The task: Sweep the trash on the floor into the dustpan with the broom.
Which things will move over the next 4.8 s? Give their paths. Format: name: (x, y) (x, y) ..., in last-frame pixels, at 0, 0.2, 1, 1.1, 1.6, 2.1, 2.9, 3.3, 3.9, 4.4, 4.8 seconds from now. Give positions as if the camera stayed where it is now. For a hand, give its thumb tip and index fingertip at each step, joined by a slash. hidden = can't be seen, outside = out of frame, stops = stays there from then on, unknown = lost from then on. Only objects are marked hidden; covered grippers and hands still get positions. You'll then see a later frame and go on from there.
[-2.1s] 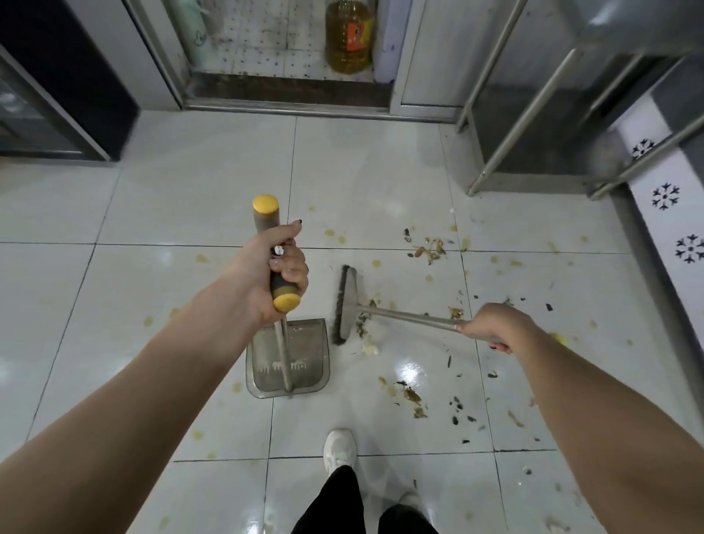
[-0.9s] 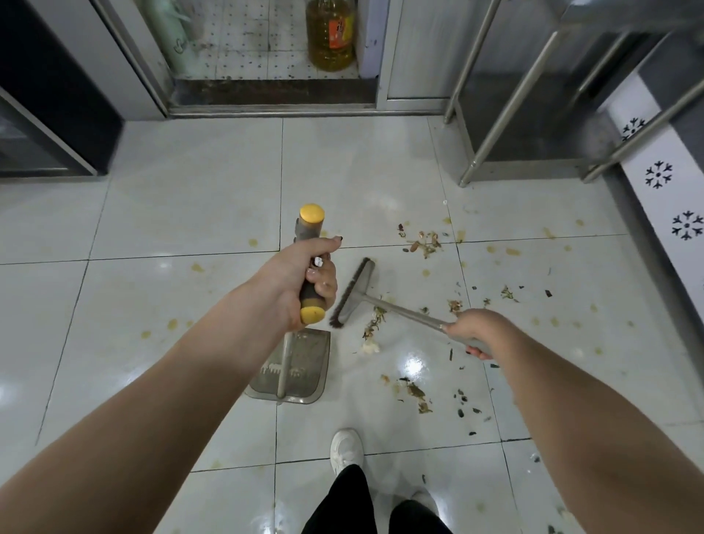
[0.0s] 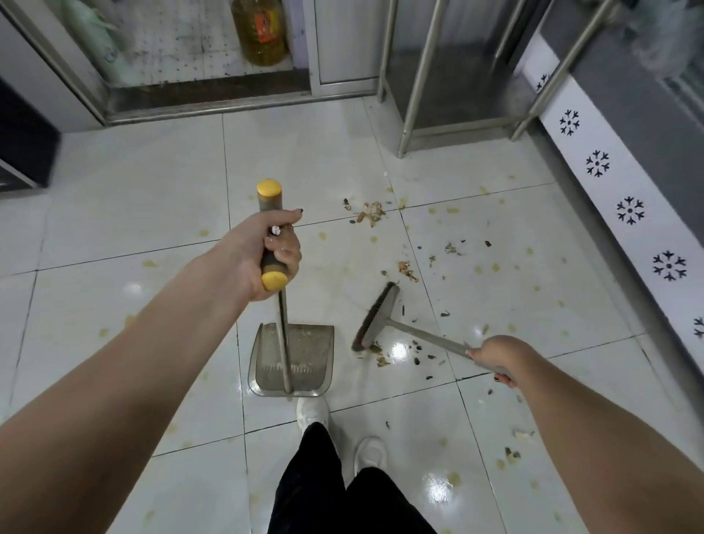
grey dustpan with yellow-tipped handle: (289, 352) (311, 362) (317, 328) (305, 303) (244, 149) (260, 42) (268, 42) (280, 34) (326, 21) (341, 16) (332, 28)
grey broom with yellow-tipped handle: (418, 334) (424, 329) (440, 318) (426, 297) (375, 206) (361, 127) (380, 147) (380, 112) (400, 111) (421, 115) (407, 136)
pile of food scraps: (382, 355) (385, 355) (395, 345) (388, 336) stops
left hand: (304, 216)/(282, 226) (332, 224)/(310, 236) (357, 200)/(338, 208) (342, 181)/(322, 188) (284, 61)/(261, 62) outside outside outside outside outside outside
right hand: (469, 349)/(491, 360) (472, 341)/(499, 347) (492, 323)/(524, 344) (481, 304)/(510, 320) (409, 226)/(423, 237) (383, 143)/(395, 144) (408, 163)/(414, 169) (402, 123)/(410, 134) (421, 124)/(427, 135) (446, 128)/(451, 136) (426, 150)/(431, 167)

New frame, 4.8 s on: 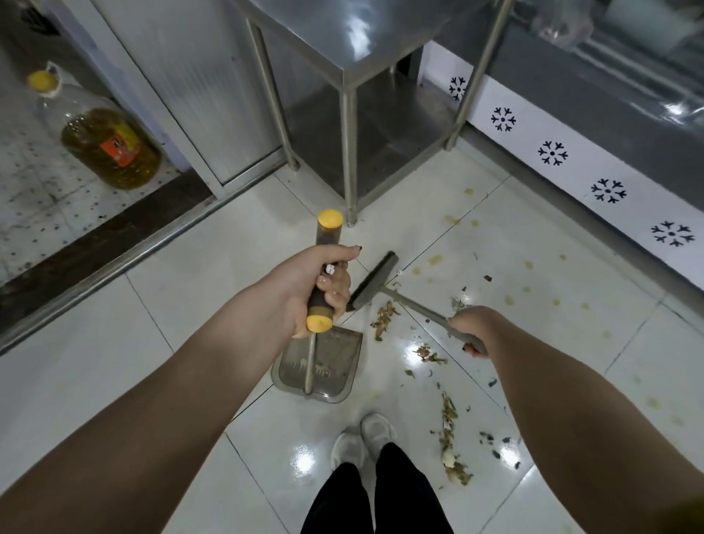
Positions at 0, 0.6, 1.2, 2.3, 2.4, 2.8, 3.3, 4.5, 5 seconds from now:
grey dustpan with yellow-tipped handle: (316, 360) (313, 430) (335, 442) (364, 460) (366, 470) (400, 516) (433, 506) (528, 263) (560, 157)
grey broom with yellow-tipped handle: (414, 305) (475, 396) (445, 397) (466, 433) (477, 454) (506, 461) (501, 468) (550, 261) (556, 202)
left hand: (362, 253)/(337, 265) (397, 313)/(367, 325) (407, 310)/(378, 315) (450, 361)/(421, 368) (458, 369)/(430, 377) (489, 390)/(453, 389) (544, 405)/(505, 399) (587, 187)/(551, 193) (614, 85)/(581, 94)
right hand: (454, 326)/(466, 338) (520, 437)/(535, 472) (502, 440)/(512, 456) (481, 485)/(488, 512) (498, 514)/outside (532, 508)/outside (528, 532)/outside (560, 291)/(572, 310) (566, 227)/(575, 243)

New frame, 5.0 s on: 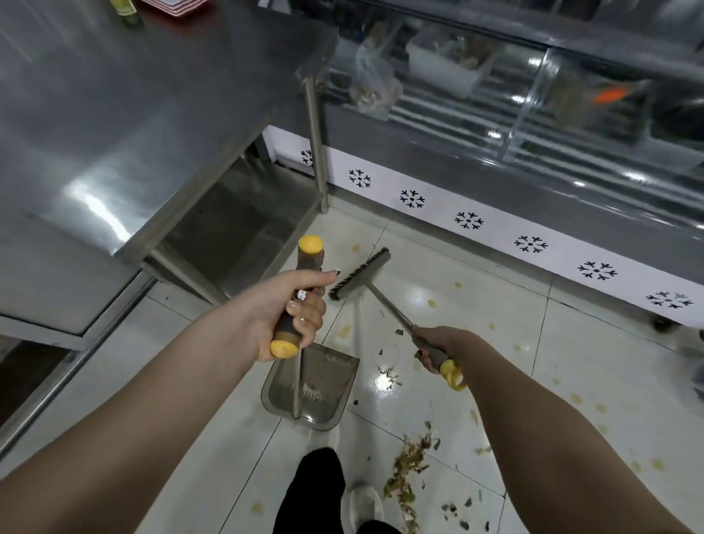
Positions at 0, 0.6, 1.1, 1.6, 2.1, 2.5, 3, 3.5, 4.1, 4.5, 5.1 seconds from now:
grey dustpan with yellow-tipped handle: (307, 382) (313, 211) (340, 179) (310, 231) (298, 282) (318, 276) (334, 267) (340, 281) (353, 398) outside outside
grey broom with yellow-tipped handle: (391, 307) (396, 229) (406, 218) (414, 289) (422, 320) (410, 270) (432, 315) (419, 307) (428, 400) (445, 529) outside
pile of food scraps: (407, 473) (407, 473) (407, 473) (407, 473) (407, 473) (407, 473) (407, 473) (407, 473) (407, 473) (407, 473) (412, 519)
left hand: (340, 278)/(314, 291) (346, 153)/(326, 163) (365, 144)/(348, 151) (358, 173)/(338, 180) (365, 216)/(344, 220) (366, 218)/(345, 222) (400, 214)/(379, 216) (408, 226)/(386, 226) (433, 312)/(403, 312) (426, 459)/(391, 466) outside
right hand: (408, 330)/(419, 349) (407, 247)/(409, 262) (412, 239)/(414, 242) (426, 320)/(428, 332) (439, 354)/(442, 370) (409, 288)/(407, 297) (441, 348)/(443, 354) (420, 336)/(420, 347) (436, 435)/(439, 446) outside outside

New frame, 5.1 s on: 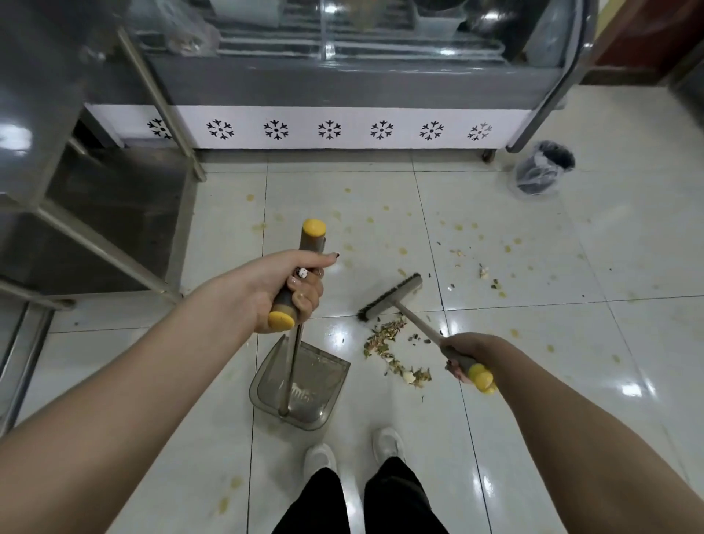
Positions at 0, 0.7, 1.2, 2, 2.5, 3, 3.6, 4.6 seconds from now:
grey dustpan with yellow-tipped handle: (297, 375) (388, 408) (427, 420) (390, 407) (347, 483) outside outside outside
grey broom with yellow-tipped handle: (419, 324) (447, 332) (415, 313) (457, 325) (404, 358) (448, 374) (508, 376) (564, 308)
pile of food scraps: (391, 352) (394, 356) (414, 362) stops
left hand: (338, 259)/(312, 270) (401, 290)/(384, 306) (428, 307)/(404, 326) (400, 292)/(383, 311) (372, 340)/(352, 365) (426, 374)/(417, 401) (539, 423)/(532, 453) (645, 329)/(660, 352)
right hand: (443, 353)/(447, 361) (478, 352)/(487, 358) (443, 330)/(450, 341) (482, 341)/(495, 347) (434, 371)/(448, 381) (486, 381)/(497, 384) (542, 384)/(563, 394) (599, 311)/(619, 315)

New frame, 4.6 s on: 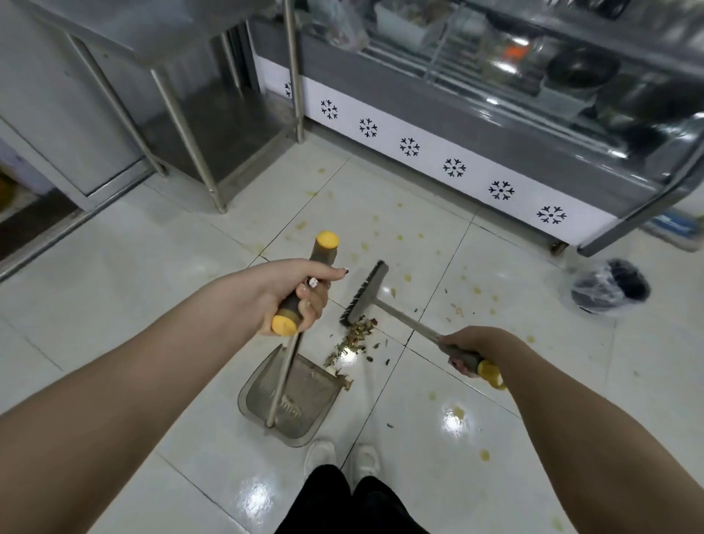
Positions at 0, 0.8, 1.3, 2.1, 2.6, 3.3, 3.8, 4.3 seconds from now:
grey dustpan with yellow-tipped handle: (288, 388) (494, 292) (551, 254) (507, 283) (521, 285) (504, 309) (471, 308) (410, 312)
grey broom with yellow-tipped handle: (408, 320) (552, 300) (552, 282) (519, 297) (516, 327) (535, 332) (499, 326) (451, 322)
pile of food scraps: (353, 344) (353, 344) (353, 344) (353, 344) (353, 344) (353, 344) (365, 337) (378, 328)
left hand: (346, 277)/(324, 282) (537, 229)/(520, 227) (576, 209)/(550, 214) (545, 237)/(525, 236) (561, 241)/(534, 243) (549, 255)/(532, 254) (522, 242)/(493, 243) (461, 244)/(439, 245)
right hand: (439, 344)/(452, 358) (591, 327)/(596, 333) (556, 305)/(557, 309) (535, 316)/(540, 322) (509, 348)/(516, 351) (540, 355)/(547, 360) (515, 345)/(521, 356) (472, 329)/(474, 342)

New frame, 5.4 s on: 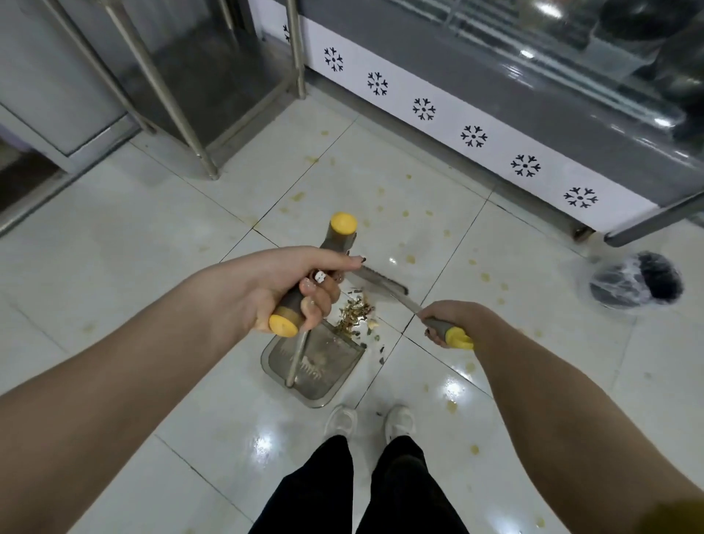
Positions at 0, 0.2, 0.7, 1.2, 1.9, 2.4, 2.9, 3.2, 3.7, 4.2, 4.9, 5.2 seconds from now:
grey dustpan with yellow-tipped handle: (309, 362) (294, 371) (262, 418) outside outside outside outside outside outside (204, 518) (241, 525) (231, 532)
grey broom with yellow-tipped handle: (404, 301) (393, 323) (389, 338) (400, 378) (362, 409) (365, 380) (356, 404) (367, 417) (355, 416) (367, 387) (377, 388) (355, 413)
pile of food scraps: (354, 314) (347, 326) (332, 349) (333, 458) (261, 492) (217, 493) (223, 495) (228, 497) (264, 445) (314, 402) (314, 402) (314, 413)
left hand: (366, 268)/(335, 274) (354, 277)/(324, 282) (313, 314)/(282, 321) (298, 433)/(265, 439) (231, 482)/(202, 484) (186, 493)/(164, 485) (182, 480)/(160, 474) (187, 474)/(163, 469) (186, 493)/(165, 483) (211, 452)/(191, 463) (227, 459)/(215, 473) (222, 458)/(212, 471)
right hand: (416, 321)/(425, 327) (408, 341)/(418, 348) (406, 360)/(415, 367) (434, 386)/(449, 408) (394, 425)/(401, 439) (370, 409)/(376, 409) (382, 433)/(389, 442) (373, 442)/(375, 453) (379, 431)/(372, 453) (382, 407)/(386, 417) (395, 416)/(403, 424) (372, 444)/(378, 458)

